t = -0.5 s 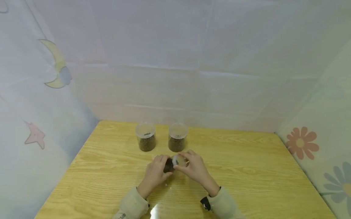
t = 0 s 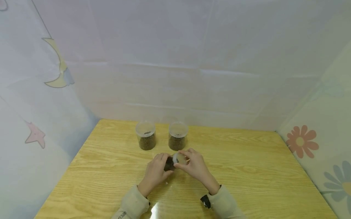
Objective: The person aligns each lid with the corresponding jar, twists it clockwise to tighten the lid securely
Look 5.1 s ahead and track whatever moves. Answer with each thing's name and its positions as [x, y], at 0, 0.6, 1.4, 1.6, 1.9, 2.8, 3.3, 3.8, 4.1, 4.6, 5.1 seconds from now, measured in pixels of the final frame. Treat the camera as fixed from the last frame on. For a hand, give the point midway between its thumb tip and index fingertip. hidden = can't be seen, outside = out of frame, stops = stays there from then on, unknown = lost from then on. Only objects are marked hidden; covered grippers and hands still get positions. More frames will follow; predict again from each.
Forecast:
small clear jar of dark contents with lid: [174, 161] [176, 162] [173, 159] [173, 158] [174, 158] [188, 155] [197, 152] [203, 149] [205, 147] [209, 142] hidden
left hand: [175, 166] [176, 165] [176, 163] [177, 162] [179, 161] [193, 159] [201, 155] [206, 153] [209, 151] [212, 145] unknown
right hand: [180, 160] [182, 160] [202, 165] [208, 167] [213, 170] [216, 175] [217, 175] [219, 176] [220, 176] [222, 176] unknown

